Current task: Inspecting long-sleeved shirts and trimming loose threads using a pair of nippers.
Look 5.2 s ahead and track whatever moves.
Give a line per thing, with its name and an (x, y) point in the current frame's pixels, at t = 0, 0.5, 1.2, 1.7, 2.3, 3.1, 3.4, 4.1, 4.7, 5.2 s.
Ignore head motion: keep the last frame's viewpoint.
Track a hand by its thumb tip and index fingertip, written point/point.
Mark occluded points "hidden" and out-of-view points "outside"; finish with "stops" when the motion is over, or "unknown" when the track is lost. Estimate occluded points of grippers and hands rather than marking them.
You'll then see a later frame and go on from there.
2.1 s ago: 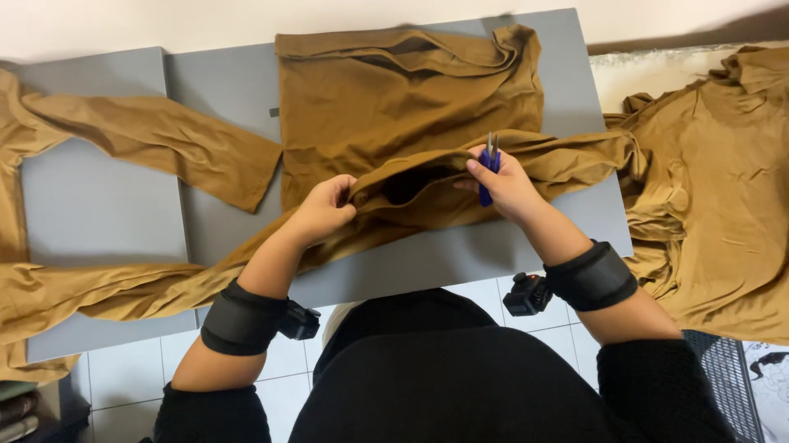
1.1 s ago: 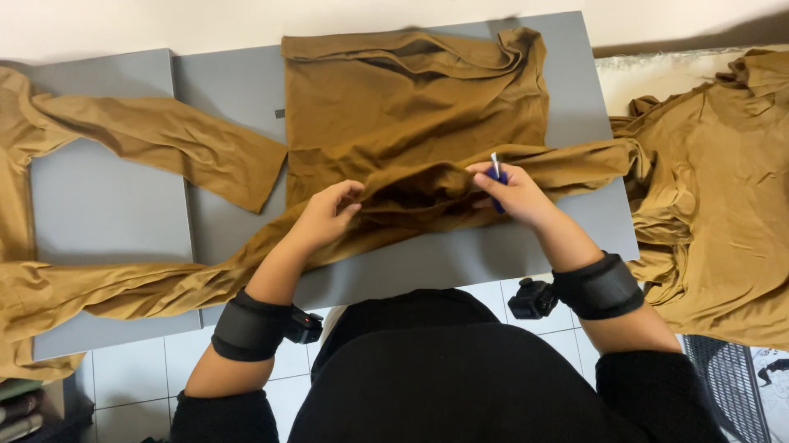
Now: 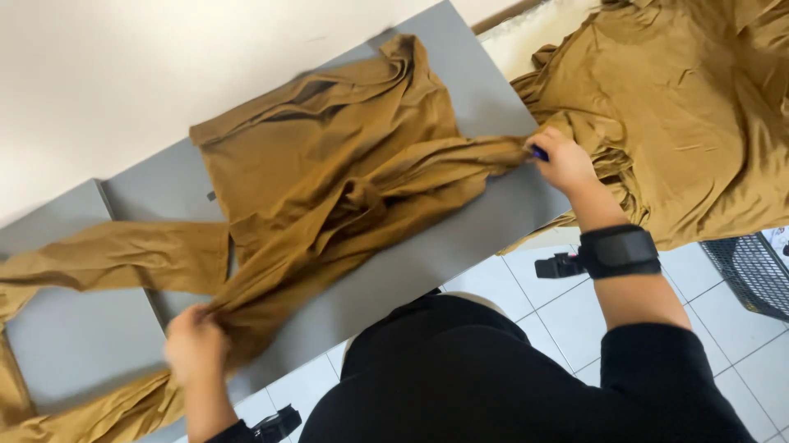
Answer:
mustard-brown long-sleeved shirt: (339, 172) (361, 170) (395, 162) (374, 193) (376, 208) (352, 218) (359, 215) (367, 221) (364, 227) (374, 230)
blue thread nippers: (538, 151) (610, 154) (656, 77) (656, 207) (645, 188) (657, 199) (640, 194) (643, 189) (687, 185) (711, 184)
left hand: (205, 317)/(202, 308) (297, 260)/(291, 246) (291, 179)/(299, 176) (353, 322)/(360, 311) (371, 332)/(361, 335) (329, 332)/(338, 351) (328, 336)/(336, 354) (330, 340)/(337, 355) (319, 348)/(323, 361) (334, 373)/(324, 386)
right hand: (532, 159)/(530, 146) (588, 151)/(613, 123) (637, 73)/(645, 67) (639, 201)/(639, 196) (626, 181)/(626, 186) (643, 195)/(640, 183) (619, 190)/(624, 178) (628, 186)/(614, 180) (673, 172)/(671, 178) (697, 173)/(700, 179)

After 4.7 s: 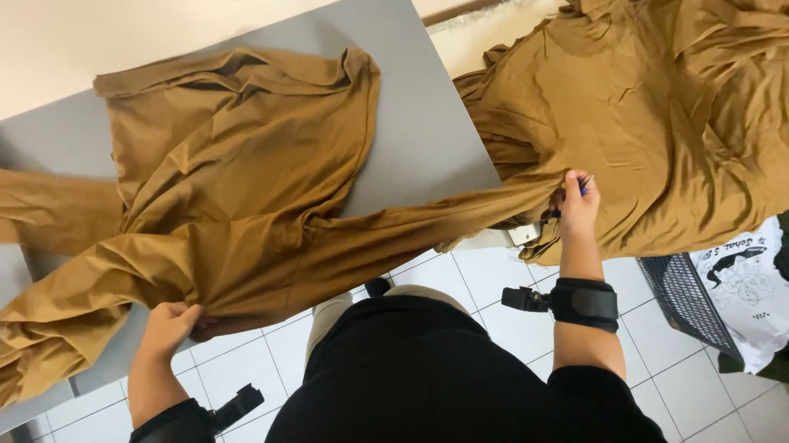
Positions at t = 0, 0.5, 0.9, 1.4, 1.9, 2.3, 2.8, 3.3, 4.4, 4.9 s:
mustard-brown long-sleeved shirt: (240, 191) (251, 196) (259, 185) (243, 180) (261, 176) (323, 185) (310, 201) (307, 194) (331, 214) (336, 217)
blue thread nippers: (582, 187) (598, 188) (524, 123) (332, 58) (433, 23) (498, 86) (296, 71) (310, 20) (384, 62) (426, 63)
left hand: (197, 309)/(202, 321) (205, 334)/(195, 346) (191, 318)/(183, 328) (189, 301)/(140, 295) (169, 331)/(142, 312) (184, 328)/(164, 323) (171, 277)/(157, 281) (156, 307)/(140, 293) (172, 270)/(161, 264) (200, 314)/(206, 305)
right hand: (571, 172)/(570, 178) (591, 176)/(595, 182) (527, 120)/(540, 124) (359, 84)/(346, 32) (450, 27)/(467, 24) (511, 90)/(521, 78) (316, 78)/(333, 66) (343, 19)/(345, 6) (404, 72)/(417, 58) (446, 69)/(463, 56)

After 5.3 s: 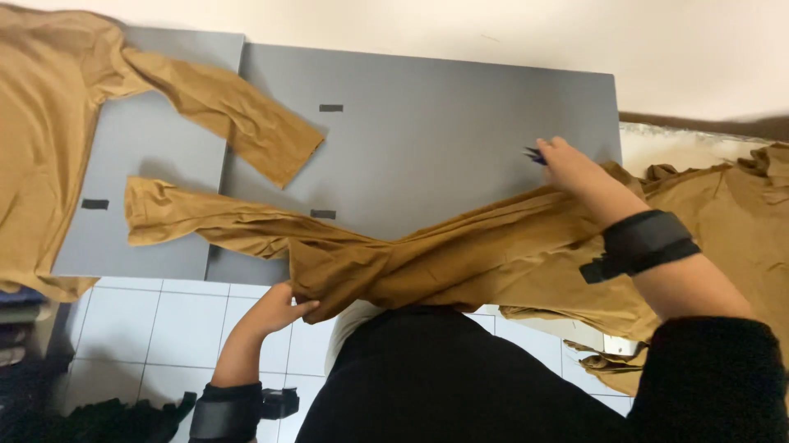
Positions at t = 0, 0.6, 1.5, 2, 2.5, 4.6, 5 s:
mustard-brown long-sleeved shirt: (456, 258) (424, 260) (213, 327) outside outside outside outside
blue thread nippers: (536, 156) (505, 150) (428, 173) stops
left hand: (318, 307)/(314, 298) (274, 261)/(281, 264) outside outside outside outside outside
right hand: (548, 165)/(538, 140) (523, 171)/(522, 141) (487, 324)/(488, 305) (185, 421)/(158, 401) (108, 371)/(99, 367) outside outside

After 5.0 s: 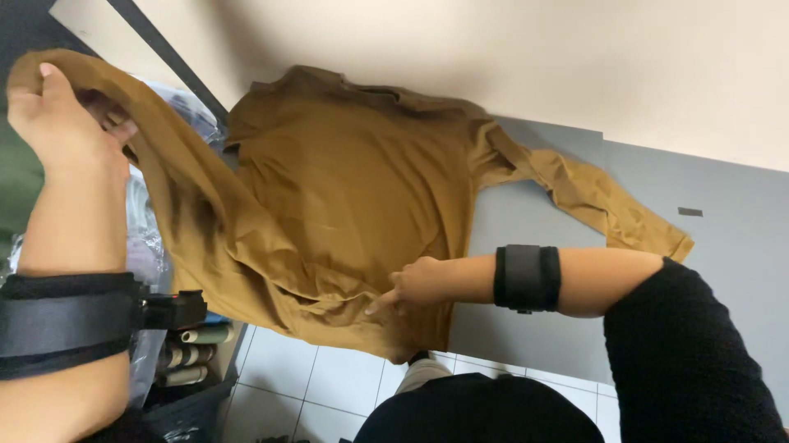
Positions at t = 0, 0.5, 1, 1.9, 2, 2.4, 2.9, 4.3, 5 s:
mustard-brown long-sleeved shirt: (234, 246) (245, 256) (331, 254) (366, 195) (359, 190) (345, 188) (350, 176) (376, 222) (385, 229)
right hand: (401, 319)/(371, 313) (419, 318)/(408, 316) (569, 216)/(537, 208) (563, 219)/(591, 220) (541, 246)/(579, 258) (521, 239)/(550, 251) (643, 165)/(644, 161) (587, 238)/(576, 219) (458, 116)/(466, 118)

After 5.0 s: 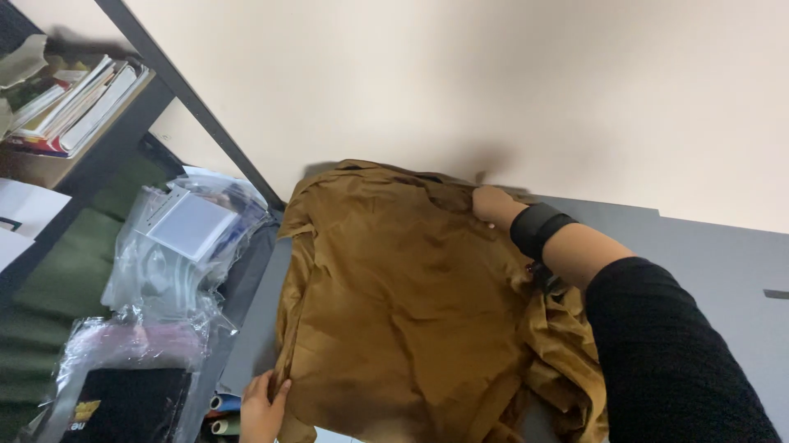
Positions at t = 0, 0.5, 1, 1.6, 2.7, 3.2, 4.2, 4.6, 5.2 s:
mustard-brown long-sleeved shirt: (401, 314) (390, 310) (385, 287) (425, 291) (414, 283) (409, 293) (416, 318) (409, 307) (397, 296)
left hand: (288, 381)/(271, 369) (279, 371)/(257, 362) (256, 363)/(231, 351) (282, 376)/(271, 364) (439, 432)/(414, 428) (437, 437)/outside outside outside (451, 440)/(432, 418)
right hand: (473, 206)/(481, 207) (453, 182)/(454, 180) (499, 286)/(524, 273) (657, 364)/(663, 340) (552, 319)/(535, 306) (533, 301)/(516, 282) (569, 241)/(563, 233) (571, 332)/(580, 312) (598, 253)/(606, 249)

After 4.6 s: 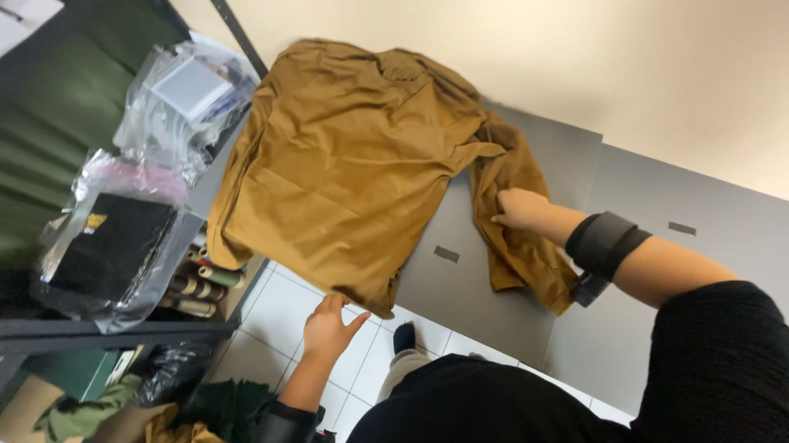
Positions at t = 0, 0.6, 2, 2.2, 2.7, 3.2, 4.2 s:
mustard-brown long-sleeved shirt: (345, 172) (336, 160) (350, 140) (363, 145) (360, 157) (371, 165) (485, 181)
left hand: (365, 313)/(347, 305) (355, 280)/(342, 260) (323, 253)/(326, 241) (311, 248)/(314, 235) (320, 247)/(322, 236) (401, 295)/(413, 279) (491, 343)/(512, 333)
right hand: (492, 218)/(507, 204) (532, 145)/(542, 143) (531, 217)/(551, 209) (569, 282)/(591, 267) (542, 287)/(538, 275) (578, 306)/(581, 296) outside

